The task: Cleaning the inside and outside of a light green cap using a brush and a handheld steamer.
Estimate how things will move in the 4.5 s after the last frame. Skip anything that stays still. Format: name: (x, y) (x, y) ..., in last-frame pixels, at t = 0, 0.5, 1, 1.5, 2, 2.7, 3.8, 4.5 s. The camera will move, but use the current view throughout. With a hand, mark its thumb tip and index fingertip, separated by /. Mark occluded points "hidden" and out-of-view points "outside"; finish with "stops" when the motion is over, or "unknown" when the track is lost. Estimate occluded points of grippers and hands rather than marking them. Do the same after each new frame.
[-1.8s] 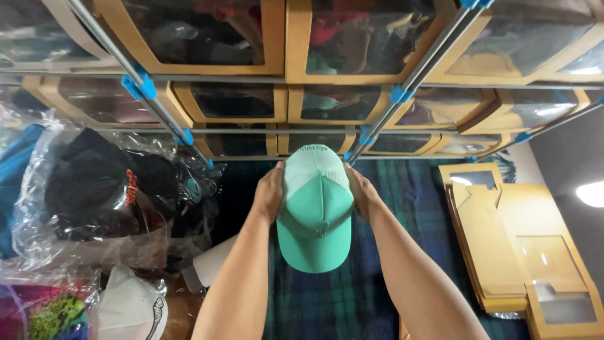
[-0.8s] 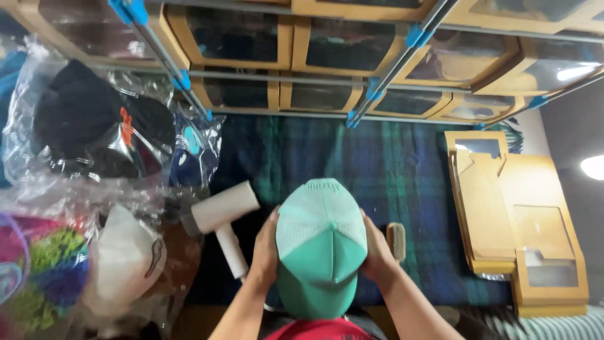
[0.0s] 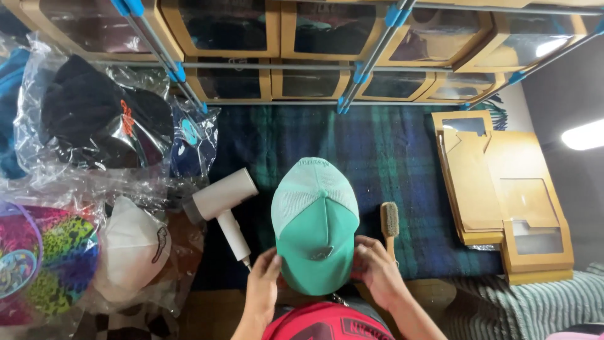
wooden brush: (390, 232) (390, 232) (390, 232) (390, 232) (390, 232) (392, 218) (343, 166) (312, 177)
left hand: (278, 257)/(278, 249) (280, 257)/(285, 260) (270, 227)/(258, 207) (304, 171)/(307, 166) (298, 166)/(300, 168) (333, 239)/(300, 210) (334, 236)/(320, 213) (335, 238)/(321, 214)
right hand: (360, 246)/(354, 240) (346, 253)/(345, 251) (364, 219)/(364, 205) (315, 179)/(316, 163) (320, 161)/(321, 164) (390, 237)/(395, 237) (361, 167)/(353, 157) (345, 185)/(332, 171)

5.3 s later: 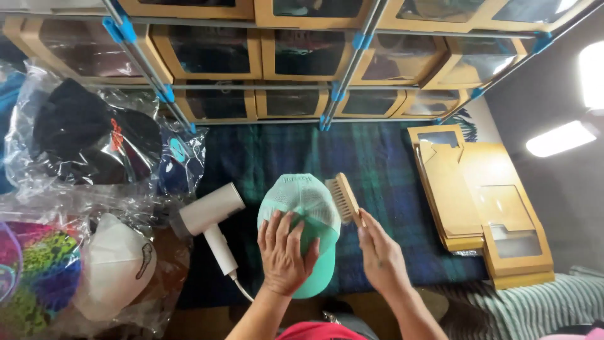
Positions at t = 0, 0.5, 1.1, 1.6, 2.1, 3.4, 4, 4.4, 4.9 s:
wooden brush: (348, 205) (353, 234) (342, 197) (349, 227) (334, 199) (346, 194) (352, 234) (343, 205) (300, 210)
left hand: (317, 240)/(303, 222) (292, 226)/(284, 202) (292, 226)/(283, 203) (289, 228)/(282, 204) (289, 228)/(282, 205) (289, 228)/(281, 205) (288, 227)/(282, 204) (287, 227)/(280, 204) (319, 230)/(311, 214)
right hand: (362, 232)/(361, 212) (357, 262)/(357, 242) (359, 223)/(356, 208) (354, 256)/(356, 236) (350, 227)/(346, 208) (365, 211)/(359, 202) (355, 250)/(351, 240) (350, 216)/(345, 211) (315, 249)/(317, 234)

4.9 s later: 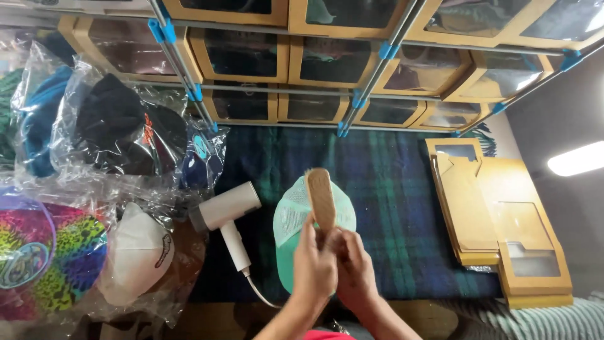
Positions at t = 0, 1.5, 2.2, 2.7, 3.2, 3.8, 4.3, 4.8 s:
wooden brush: (322, 208) (264, 201) (274, 232) (298, 218) (291, 227) (281, 223) (292, 200) (271, 192)
left hand: (337, 231)/(329, 214) (248, 219)/(257, 214) (273, 254)/(263, 234) (297, 246)/(288, 225) (288, 258)/(279, 232) (282, 252)/(268, 232) (277, 227)/(281, 204) (259, 205)/(266, 200)
right hand: (331, 249)/(333, 235) (327, 230)/(324, 224) (329, 197)/(331, 181) (328, 197)/(332, 182) (328, 197)/(332, 183) (329, 199)/(333, 183) (330, 198)/(333, 183) (343, 188)/(339, 186)

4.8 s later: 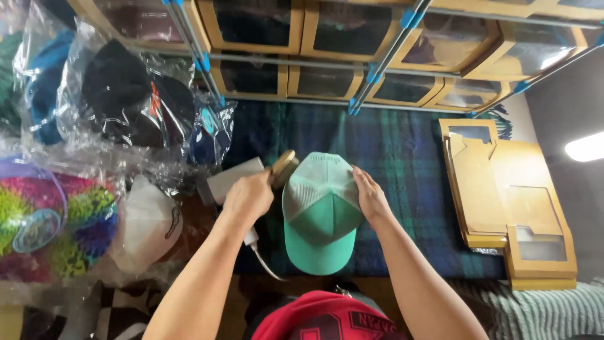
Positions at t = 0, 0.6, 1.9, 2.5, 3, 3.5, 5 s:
wooden brush: (280, 170) (354, 170) (311, 241) (311, 271) (297, 269) (335, 274) (362, 253)
left hand: (268, 182)/(275, 177) (337, 170)/(344, 175) (305, 262)/(303, 247) (286, 246)/(289, 246) (259, 247)/(287, 253) (286, 249)/(289, 255) (286, 252)/(289, 262)
right hand: (354, 168)/(350, 165) (362, 182)/(354, 184) (332, 279)/(326, 254) (336, 286)/(339, 287) (317, 284)/(317, 279) (355, 285)/(354, 279) (383, 259)/(386, 254)

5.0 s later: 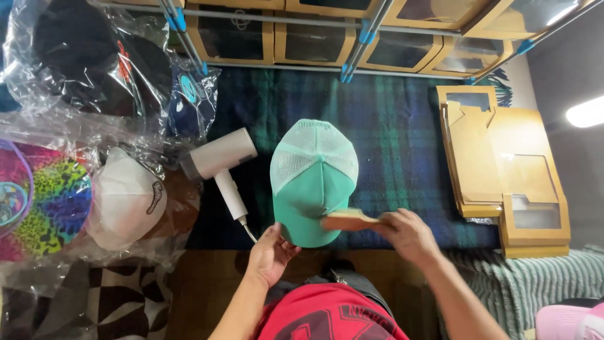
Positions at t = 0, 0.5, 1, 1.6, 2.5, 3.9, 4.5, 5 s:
wooden brush: (355, 222) (362, 213) (392, 196) (344, 197) (342, 195) (365, 196) (371, 196) (303, 206)
left hand: (276, 223)/(280, 233) (280, 223)/(281, 231) (280, 224)/(282, 232) (281, 223)/(284, 231) (280, 225)/(283, 232) (277, 224)/(279, 231) (295, 237)/(301, 250) (305, 226)/(312, 239)
right hand: (376, 228)/(379, 223) (383, 219)/(385, 213) (412, 214)/(418, 211) (364, 225)/(365, 222) (361, 221)/(361, 226) (374, 224)/(366, 235) (376, 229)/(370, 234) (367, 185)/(365, 184)

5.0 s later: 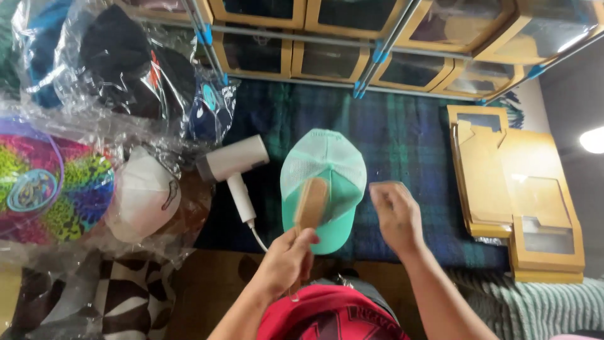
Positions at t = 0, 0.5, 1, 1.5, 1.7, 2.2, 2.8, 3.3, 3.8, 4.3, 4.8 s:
wooden brush: (310, 212) (324, 218) (302, 230) (305, 241) (301, 217) (320, 192) (262, 207) (371, 193) (394, 199) (395, 179) (395, 179)
left hand: (311, 231)/(317, 244) (316, 237)/(313, 249) (288, 228)/(285, 227) (296, 256)/(285, 247) (285, 218)/(268, 217) (313, 209)/(295, 215) (260, 216)/(266, 232) (321, 225)/(326, 214) (286, 164)/(281, 150) (294, 144)/(295, 141) (305, 134)/(310, 143)
right hand: (373, 194)/(371, 193) (341, 155)/(341, 143) (338, 151)/(339, 138) (339, 151)/(339, 137) (339, 149)/(338, 135) (343, 150)/(338, 137) (346, 145)/(339, 135) (362, 231)/(365, 236) (387, 207)/(403, 194) (349, 149)/(346, 140) (343, 131)/(340, 142)

